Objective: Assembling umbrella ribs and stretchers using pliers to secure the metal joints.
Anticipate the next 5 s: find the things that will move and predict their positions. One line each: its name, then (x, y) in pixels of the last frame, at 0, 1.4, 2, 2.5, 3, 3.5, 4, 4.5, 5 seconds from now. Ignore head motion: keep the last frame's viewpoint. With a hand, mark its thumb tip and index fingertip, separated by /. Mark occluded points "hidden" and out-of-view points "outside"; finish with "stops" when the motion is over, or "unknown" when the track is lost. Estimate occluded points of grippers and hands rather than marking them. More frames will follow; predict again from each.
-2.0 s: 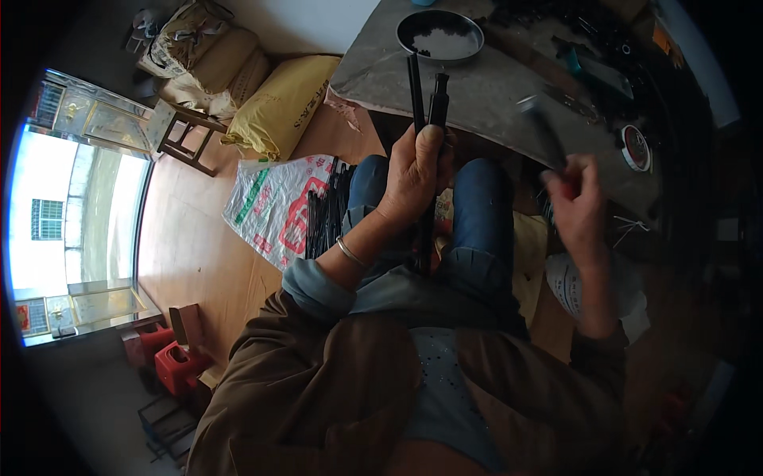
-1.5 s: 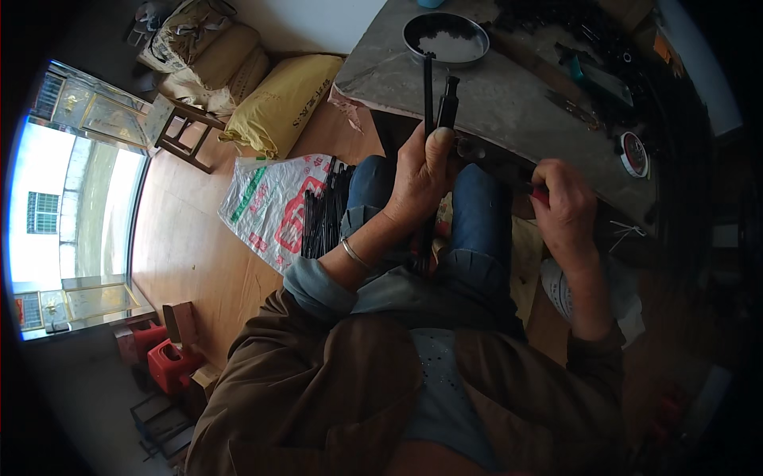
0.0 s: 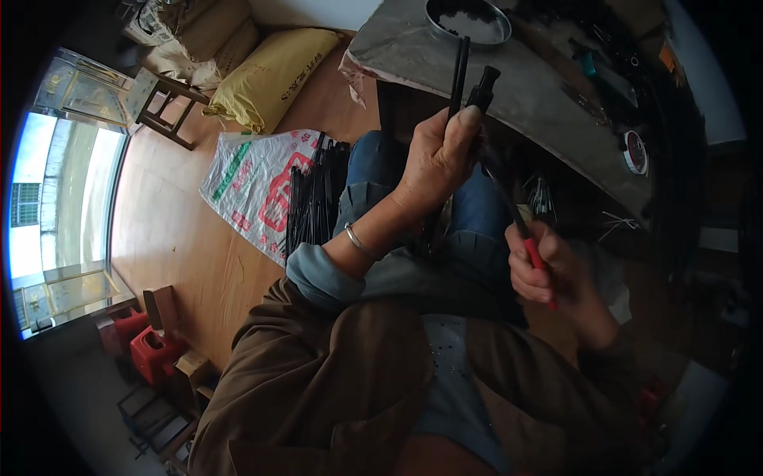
black umbrella rib and stretcher bundle: (453, 149) (468, 144) (456, 142) (468, 147) (461, 141) (461, 144) (463, 149) (473, 156) (469, 147)
red-handled pincer pliers: (515, 214) (540, 210) (549, 162) (543, 169) (545, 173) (522, 187) (512, 190) (525, 194) (538, 210)
left hand: (475, 104)/(489, 141) (485, 104)/(491, 144) (474, 96)/(484, 135) (485, 100)/(498, 140) (479, 106)/(480, 138) (496, 108)/(491, 129) (491, 111)/(495, 123) (477, 109)/(485, 149) (496, 112)/(497, 141)
right hand: (552, 237)/(532, 256) (526, 222)/(532, 236) (567, 184)/(581, 165) (562, 180)/(570, 171) (562, 187)/(575, 169) (531, 199)/(546, 187) (524, 228)/(521, 201) (535, 239)/(531, 216) (554, 226)/(542, 225)

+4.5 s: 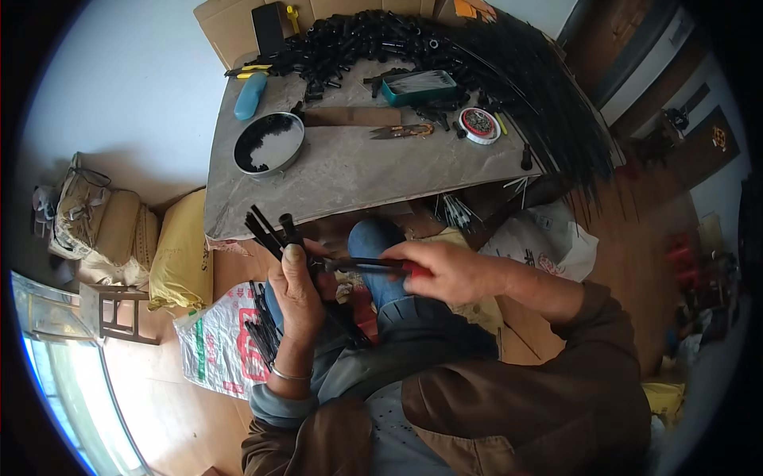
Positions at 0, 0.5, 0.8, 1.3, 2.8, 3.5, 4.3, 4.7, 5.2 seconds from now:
black umbrella rib and stretcher bundle: (310, 276) (304, 271) (303, 275) (305, 274) (307, 274) (310, 269) (306, 260) (311, 258) (308, 272)
red-handled pincer pliers: (376, 265) (392, 271) (394, 276) (381, 309) (382, 300) (375, 299) (472, 108) (470, 104) (484, 99)
left hand: (283, 246)/(322, 259) (301, 234)/(323, 248) (302, 241)/(323, 253) (332, 262)/(331, 258) (276, 248)/(336, 256) (285, 229)/(338, 252) (274, 223)/(318, 235) (283, 221)/(324, 232) (278, 234)/(316, 240)
right hand: (407, 293)/(395, 276) (409, 276)/(407, 277) (430, 301)/(414, 297) (426, 312)/(422, 344) (391, 313)/(383, 328) (366, 306)/(390, 337) (474, 115)/(480, 113) (473, 110)/(478, 109) (466, 98)/(466, 106)

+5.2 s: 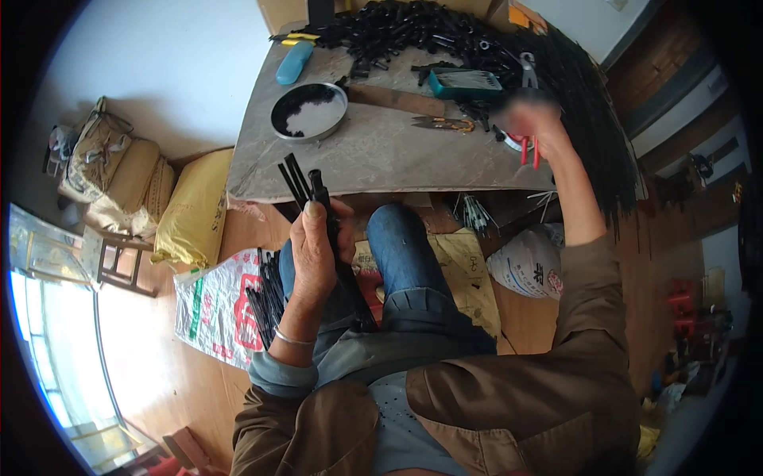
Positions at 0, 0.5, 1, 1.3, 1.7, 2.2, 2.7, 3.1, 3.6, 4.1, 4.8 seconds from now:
black umbrella rib and stretcher bundle: (333, 244) (300, 251) (299, 247) (301, 247) (303, 247) (314, 243) (324, 245) (321, 245) (334, 245) (273, 241) (340, 245)
red-handled pincer pliers: (529, 107) (345, 209) (331, 208) (333, 207) (336, 210) (393, 272) (398, 284) (393, 274) (416, 268) (436, 141) (433, 145)
left hand: (309, 200)/(346, 213) (280, 214)/(313, 207) (282, 211)/(313, 208) (284, 210)/(314, 207) (283, 207)/(320, 205) (286, 201)/(343, 223) (308, 200)/(359, 229) (298, 195)/(347, 224) (318, 198)/(366, 228) (257, 179)/(261, 187) (247, 237)/(277, 238)
right hand: (512, 103)/(510, 111) (329, 202)/(328, 217) (316, 208)/(312, 221) (318, 206)/(313, 219) (314, 212)/(314, 217) (377, 279)/(370, 277) (379, 275)/(373, 288) (374, 278)/(375, 278) (393, 275)/(396, 277) (414, 149)/(428, 133) (452, 204)/(430, 200)

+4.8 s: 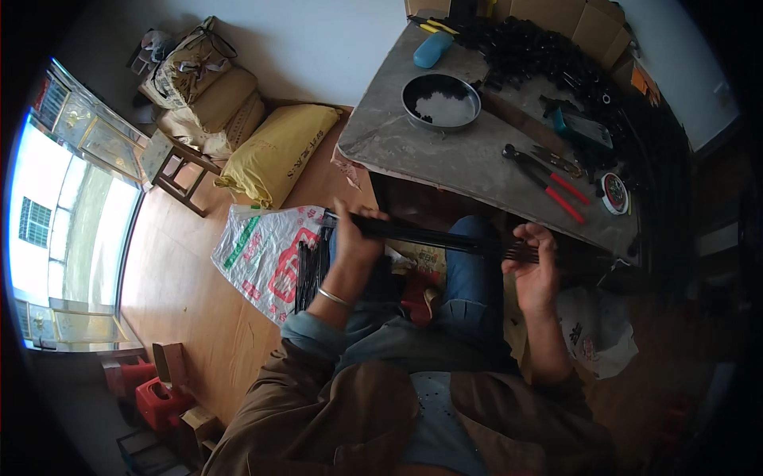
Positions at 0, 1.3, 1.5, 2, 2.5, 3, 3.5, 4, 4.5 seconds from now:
black umbrella rib and stretcher bundle: (432, 238) (437, 259) (429, 267) (439, 268) (446, 249) (455, 241) (444, 245) (431, 242) (427, 243)
left hand: (337, 195)/(366, 207) (444, 214)/(442, 214) (441, 227)/(437, 245) (455, 204)/(450, 225) (437, 120)/(426, 114) (460, 104)/(450, 100) (433, 166)/(448, 170) (419, 173)/(442, 176) (421, 174)/(436, 179)
right hand: (548, 240)/(529, 228) (443, 233)/(446, 229) (446, 254)/(446, 253) (441, 237)/(445, 235) (458, 229)/(457, 224) (463, 222)/(462, 221) (445, 212)/(442, 218) (432, 214)/(428, 216) (428, 213)/(426, 218)

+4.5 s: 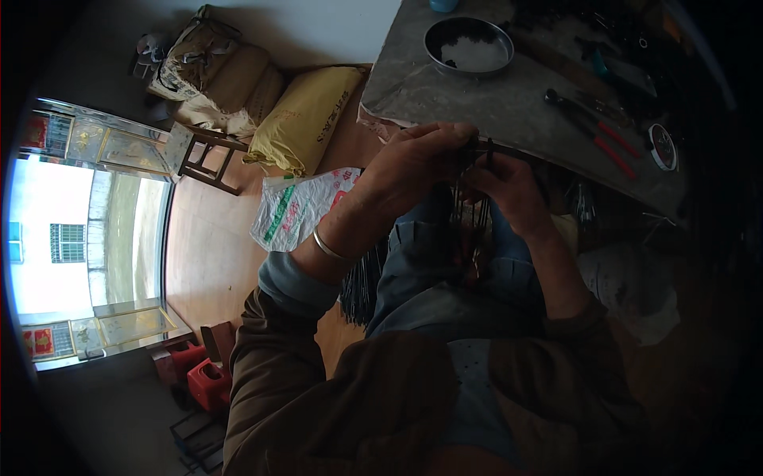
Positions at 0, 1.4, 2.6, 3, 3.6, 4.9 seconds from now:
black umbrella rib and stretcher bundle: (470, 205) (484, 222) (489, 230) (488, 226) (483, 225) (481, 229)
left hand: (456, 129)/(474, 132) (487, 186)/(494, 164) (499, 189)/(498, 136) (503, 178)/(488, 151) (505, 180)/(491, 160) (476, 179)/(481, 154)
right hand: (468, 171)/(466, 176) (492, 202)/(486, 200) (488, 220)/(489, 211) (489, 188)/(494, 198) (493, 191)/(492, 188) (489, 187)/(484, 192)

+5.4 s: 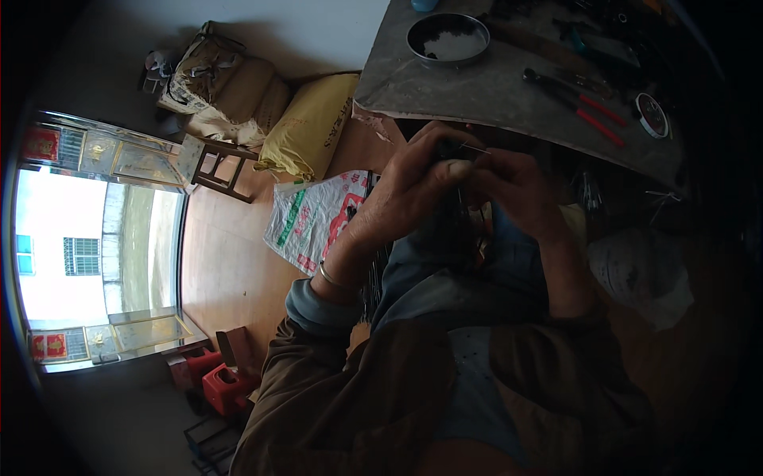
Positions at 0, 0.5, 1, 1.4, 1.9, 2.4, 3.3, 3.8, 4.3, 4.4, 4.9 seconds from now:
black umbrella rib and stretcher bundle: (463, 202) (450, 192) (439, 191) (429, 191) (428, 183) (430, 187) (425, 187) stops
red-handled pincer pliers: (576, 102) (576, 102) (576, 102) (574, 99) (585, 85) (516, 145) (489, 209) (494, 205) (499, 202) (494, 185) (497, 209)
left hand: (464, 162)/(465, 148) (451, 153)/(461, 145) (410, 134)/(451, 162) (380, 126)/(433, 163) (385, 120)/(445, 148) (394, 120)/(451, 139) (388, 114)/(444, 144) (387, 118)/(443, 147) (388, 123)/(445, 151) (382, 122)/(439, 148) (390, 117)/(449, 153)
right hand: (471, 174)/(471, 187) (471, 151)/(471, 139) (462, 138)/(466, 166) (546, 91)/(553, 96) (576, 91)/(587, 93) (530, 152)/(537, 139) (499, 215)/(490, 219) (498, 239)/(489, 236) (511, 239)/(506, 231) (506, 222)/(499, 199) (491, 219)/(478, 228)

